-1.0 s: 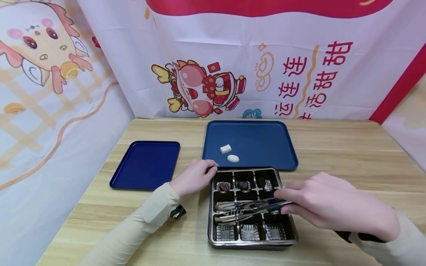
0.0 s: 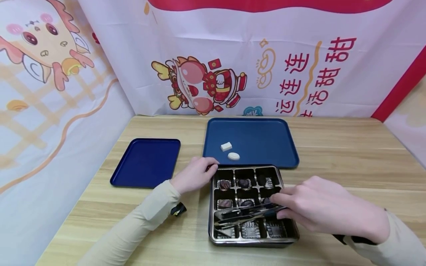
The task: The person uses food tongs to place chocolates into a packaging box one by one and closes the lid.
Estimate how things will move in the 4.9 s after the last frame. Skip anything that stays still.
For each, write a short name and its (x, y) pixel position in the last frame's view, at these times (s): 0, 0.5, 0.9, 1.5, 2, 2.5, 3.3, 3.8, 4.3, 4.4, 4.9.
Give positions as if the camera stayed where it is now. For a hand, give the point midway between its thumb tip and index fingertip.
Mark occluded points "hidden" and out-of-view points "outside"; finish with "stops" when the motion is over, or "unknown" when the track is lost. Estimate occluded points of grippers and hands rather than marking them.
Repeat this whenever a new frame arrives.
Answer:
metal food tongs: (255, 212) (258, 202) (263, 184) (270, 146) (263, 149) (261, 152) (261, 149) (268, 142) (269, 142) (271, 143) (285, 149)
white oval chocolate: (234, 156) (234, 156) (234, 156) (234, 156) (234, 156) (234, 156) (235, 152) (241, 143) (241, 143) (242, 144) (248, 152)
right hand: (273, 211) (276, 203) (281, 186) (281, 150) (271, 154) (270, 159) (270, 155) (279, 149) (282, 149) (283, 149) (298, 154)

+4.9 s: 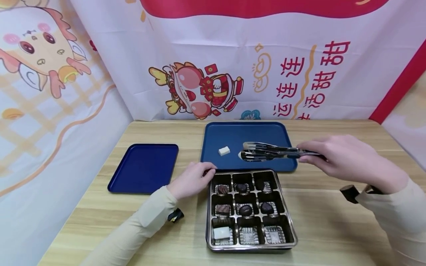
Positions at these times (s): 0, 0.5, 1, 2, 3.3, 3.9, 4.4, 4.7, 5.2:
metal food tongs: (281, 152) (282, 181) (285, 201) (284, 219) (265, 138) (244, 142) stops
white oval chocolate: (244, 155) (244, 186) (246, 212) (247, 232) stops
right hand: (294, 157) (299, 181) (301, 202) (298, 220) (275, 139) (252, 142) (248, 143) stops

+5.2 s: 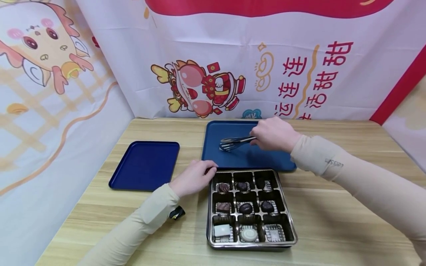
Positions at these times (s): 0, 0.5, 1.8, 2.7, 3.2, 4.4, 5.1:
metal food tongs: (245, 140) (248, 141) (272, 143) (304, 174) (320, 208) (310, 220) (306, 218)
white rectangular chocolate: (225, 146) (226, 145) (238, 140) (257, 178) (272, 215) (272, 226) (273, 227)
right hand: (250, 144) (254, 144) (278, 146) (316, 180) (332, 209) (324, 225) (323, 219)

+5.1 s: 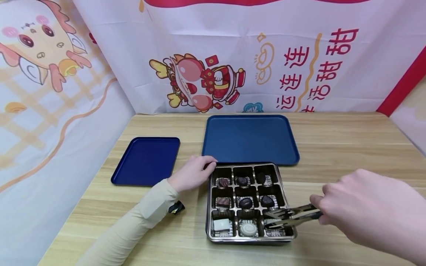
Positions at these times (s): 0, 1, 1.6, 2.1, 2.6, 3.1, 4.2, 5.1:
metal food tongs: (306, 214) (293, 170) (284, 130) (281, 130) (278, 136) stops
left hand: (214, 162) (215, 163) (215, 163) (215, 163) (214, 164) (214, 163) (170, 153) (171, 158)
right hand: (324, 215) (301, 173) (292, 136) (291, 135) (287, 141) (295, 143) (290, 141) (289, 143)

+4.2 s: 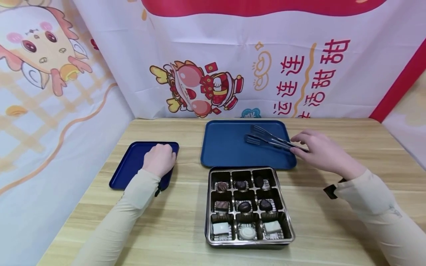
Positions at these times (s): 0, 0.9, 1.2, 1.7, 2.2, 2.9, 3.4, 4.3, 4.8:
dark blue box lid: (144, 166) (145, 166) (158, 165) (164, 164) (164, 164) (161, 153) (181, 127) (239, 149) (248, 149)
left hand: (170, 156) (170, 161) (183, 164) (144, 149) (136, 155) (132, 147) (146, 124) (196, 136) (199, 138)
right hand: (287, 145) (286, 147) (286, 148) (287, 147) (287, 148) (287, 141) (278, 127) (268, 134) (278, 128)

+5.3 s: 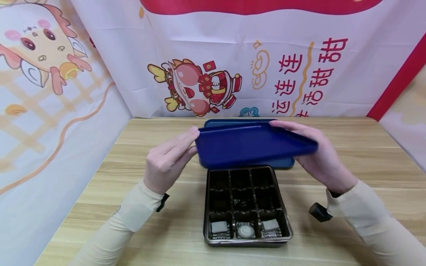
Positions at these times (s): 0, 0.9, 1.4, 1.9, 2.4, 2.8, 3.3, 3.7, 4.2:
dark blue box lid: (253, 145) (246, 165) (247, 185) (246, 196) (245, 200) stops
left hand: (196, 140) (204, 140) (210, 158) (211, 169) (211, 171) (212, 170) (212, 168) stops
right hand: (276, 126) (272, 138) (264, 157) (263, 168) (263, 173) (263, 173) (261, 170) (261, 167) (262, 165)

